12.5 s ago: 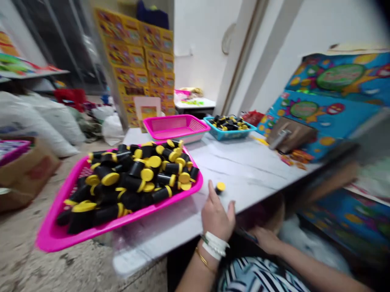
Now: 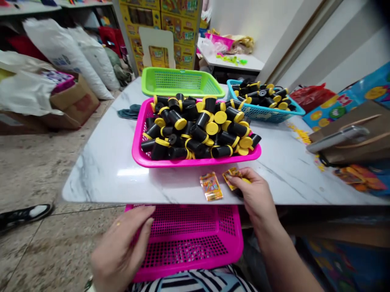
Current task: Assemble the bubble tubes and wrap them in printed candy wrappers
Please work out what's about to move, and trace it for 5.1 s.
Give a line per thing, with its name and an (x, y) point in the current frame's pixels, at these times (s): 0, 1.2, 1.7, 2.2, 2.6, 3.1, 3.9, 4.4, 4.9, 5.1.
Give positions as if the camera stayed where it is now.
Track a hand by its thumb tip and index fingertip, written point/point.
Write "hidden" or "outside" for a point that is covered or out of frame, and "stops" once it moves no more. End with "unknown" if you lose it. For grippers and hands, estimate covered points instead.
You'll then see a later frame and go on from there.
empty pink basket: (186, 239) (175, 221) (148, 208) (185, 244) (186, 236) stops
black bubble tube with yellow cap: (246, 182) (258, 167) (253, 177) (247, 188) (263, 200) (228, 242) (213, 259) (213, 256) (206, 255) (200, 253)
printed yellow candy wrapper: (232, 178) (245, 168) (238, 176) (231, 184) (245, 191) (195, 248) (192, 253) (192, 254) (188, 251) (183, 251)
left hand: (144, 225)/(152, 211) (184, 173)/(184, 170) (136, 224)/(130, 212) (125, 256)/(119, 229) (200, 238)/(200, 219) (190, 250)/(186, 252) (178, 263)/(178, 257) (191, 266)/(186, 261) (194, 268)/(187, 260) (182, 255)/(181, 246)
right hand: (229, 177)/(235, 179) (245, 166)/(247, 168) unknown

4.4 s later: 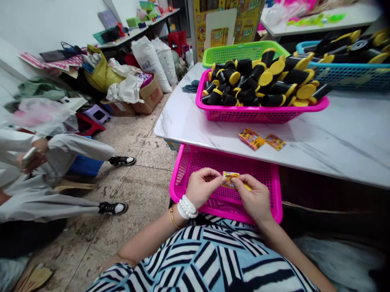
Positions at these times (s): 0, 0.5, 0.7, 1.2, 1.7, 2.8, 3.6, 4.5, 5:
black bubble tube with yellow cap: (247, 187) (240, 185) (235, 184) (245, 177) (243, 177) (233, 180) (231, 183) (220, 186) (224, 188)
printed yellow candy wrapper: (229, 178) (225, 176) (222, 175) (230, 176) (231, 176) (230, 179) (229, 183) (219, 185) (223, 188)
left hand: (228, 178)/(223, 180) (230, 180)/(224, 181) (222, 174)/(220, 175) (231, 176)/(228, 177) (230, 174)/(231, 177) (232, 185)/(236, 178) (223, 170)/(227, 171) (222, 177)/(222, 172) (220, 174)/(221, 178)
right hand: (233, 179)/(233, 184) (228, 178)/(227, 179) (235, 183)/(230, 174) (248, 181)/(248, 168) (241, 179)/(243, 172) (232, 187)/(237, 179) (230, 182)/(234, 173) (221, 174)/(223, 179) (224, 171)/(223, 178)

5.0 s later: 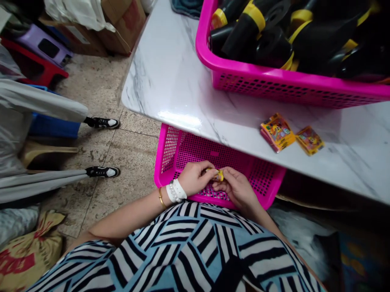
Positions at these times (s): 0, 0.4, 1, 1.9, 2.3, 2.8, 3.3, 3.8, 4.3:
black bubble tube with yellow cap: (218, 175) (221, 175) (213, 178) (243, 166) stops
printed yellow candy wrapper: (216, 175) (220, 175) (213, 177) (242, 165) stops
printed yellow candy wrapper: (309, 140) (309, 140) (309, 140) (326, 148) (213, 185) (209, 179) (219, 171) (217, 165) (219, 170)
left hand: (217, 171)/(217, 174) (220, 171)/(216, 176) (219, 168)/(210, 154) (266, 154)/(264, 144) (213, 167)/(212, 168) (205, 173)/(205, 174) (214, 174)/(213, 172) (208, 168)/(212, 168) (208, 173)/(207, 170)
right hand: (224, 170)/(220, 174) (225, 176)/(226, 171) (253, 176)/(252, 167) (321, 150)/(323, 150) (225, 177)/(225, 178) (214, 184)/(209, 186) (223, 176)/(221, 177) (222, 169)/(218, 164) (216, 166)/(215, 176)

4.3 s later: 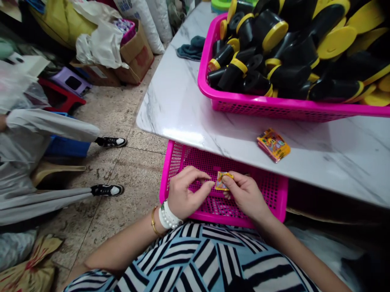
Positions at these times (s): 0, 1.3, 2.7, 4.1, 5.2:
printed yellow candy wrapper: (224, 181) (254, 176) (247, 137) (264, 141) (256, 157)
black bubble tube with yellow cap: hidden hidden (357, 107) (291, 150) (261, 160)
left hand: (214, 183)/(212, 181) (227, 165)/(223, 155) (249, 132)/(240, 136) (284, 164)/(272, 150) (271, 158)/(268, 159)

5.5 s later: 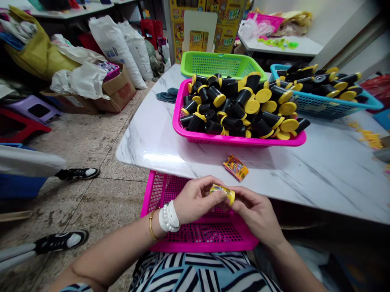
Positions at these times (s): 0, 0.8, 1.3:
printed yellow candy wrapper: (220, 192) (225, 206) (220, 202)
black bubble tube with yellow cap: (224, 194) (226, 208) (221, 204)
left hand: (228, 193)/(226, 191) (227, 194)/(226, 210) (222, 190)/(219, 207)
right hand: (231, 204)/(227, 189) (234, 213)/(232, 206) (227, 214)/(222, 214)

